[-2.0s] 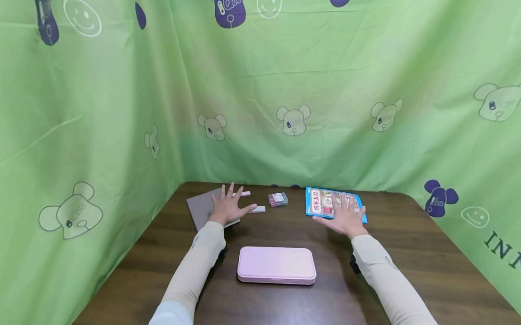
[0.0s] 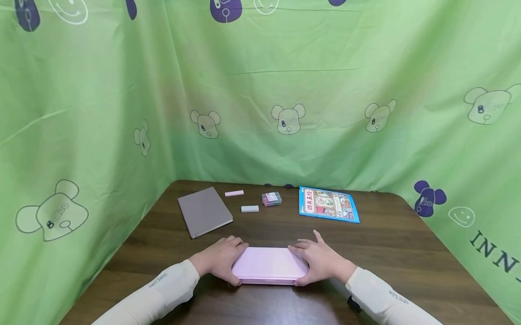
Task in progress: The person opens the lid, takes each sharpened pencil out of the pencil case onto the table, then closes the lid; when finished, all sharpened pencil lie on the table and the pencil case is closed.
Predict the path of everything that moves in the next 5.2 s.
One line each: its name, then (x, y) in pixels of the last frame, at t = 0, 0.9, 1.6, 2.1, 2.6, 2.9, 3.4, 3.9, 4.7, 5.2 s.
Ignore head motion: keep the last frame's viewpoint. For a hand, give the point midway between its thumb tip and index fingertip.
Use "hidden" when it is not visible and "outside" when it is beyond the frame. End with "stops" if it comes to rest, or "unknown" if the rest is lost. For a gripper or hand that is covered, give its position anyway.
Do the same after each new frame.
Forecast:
pink pencil case: (270, 265) (270, 263) (270, 251) stops
red pencil: hidden hidden hidden hidden hidden (268, 249) (277, 243) (308, 237) (330, 249) (329, 250)
left hand: (248, 266) (245, 261) (241, 256) stops
right hand: (295, 269) (301, 249) (298, 220) (300, 222) (298, 264) (297, 263) (309, 254) (345, 253) (367, 263) (364, 262)

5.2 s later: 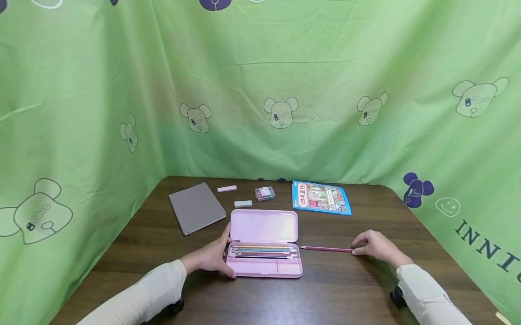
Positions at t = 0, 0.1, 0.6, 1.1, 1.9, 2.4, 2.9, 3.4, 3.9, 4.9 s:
light blue pencil: (264, 249) (264, 249) (264, 249) (264, 249) (264, 249) (263, 250) (263, 245) (272, 242) (300, 239) (335, 253)
right hand: (357, 254) (354, 252) (325, 245) (294, 251) (289, 256) (291, 256) (291, 250) (303, 245) (329, 245) (365, 262)

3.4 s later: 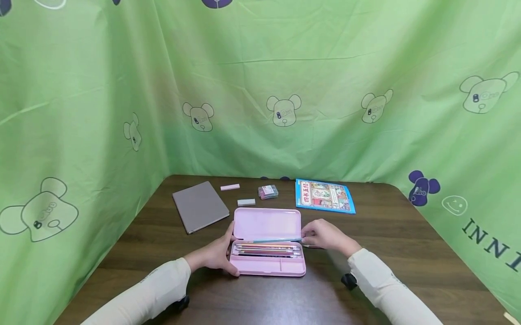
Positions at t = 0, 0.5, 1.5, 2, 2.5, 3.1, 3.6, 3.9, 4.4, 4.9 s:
light blue pencil: (275, 241) (303, 237) (338, 252) (337, 253) (336, 252) (359, 255) stops
right hand: (306, 243) (332, 244) (369, 261) (366, 261) (362, 257) (326, 247) (300, 250) (298, 256) stops

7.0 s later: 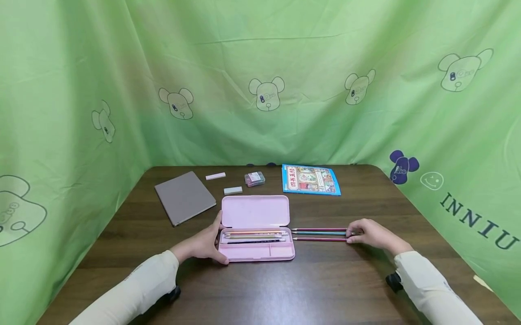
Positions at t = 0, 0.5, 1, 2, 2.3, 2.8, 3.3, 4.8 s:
dark patterned pencil: (255, 241) (255, 241) (255, 241) (254, 241) (254, 241) (271, 235) (300, 230) (326, 245)
right hand: (352, 241) (329, 231) (302, 234) (286, 244) (286, 243) (304, 235) (332, 233) (357, 243)

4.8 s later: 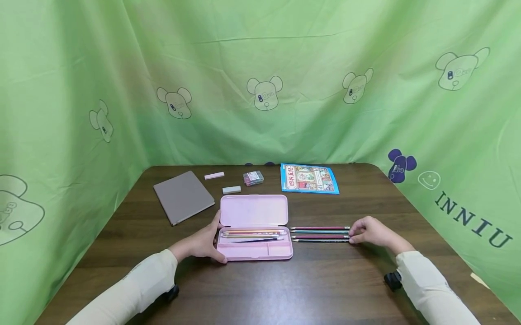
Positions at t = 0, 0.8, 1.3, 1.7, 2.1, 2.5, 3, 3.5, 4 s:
pink-red pencil: hidden hidden hidden hidden hidden (253, 235) (256, 237) (274, 228) (293, 226)
right hand: (355, 242) (323, 232) (302, 231) (288, 237) (284, 241) (285, 241) (284, 239) (299, 227) (320, 227)

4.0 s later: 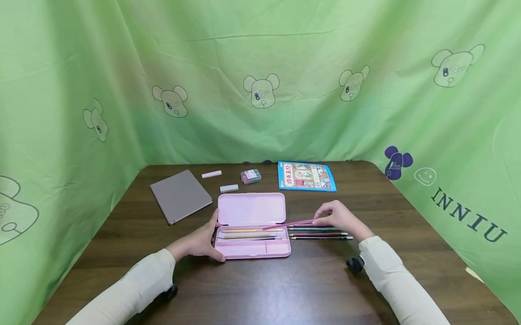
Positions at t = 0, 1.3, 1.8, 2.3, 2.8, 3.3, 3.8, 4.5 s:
pink-red pencil: (291, 224) (322, 237) (318, 236) (317, 236) stops
right hand: (318, 224) (356, 240) (350, 241) (346, 238) (328, 233) (305, 230) (284, 232) (278, 239)

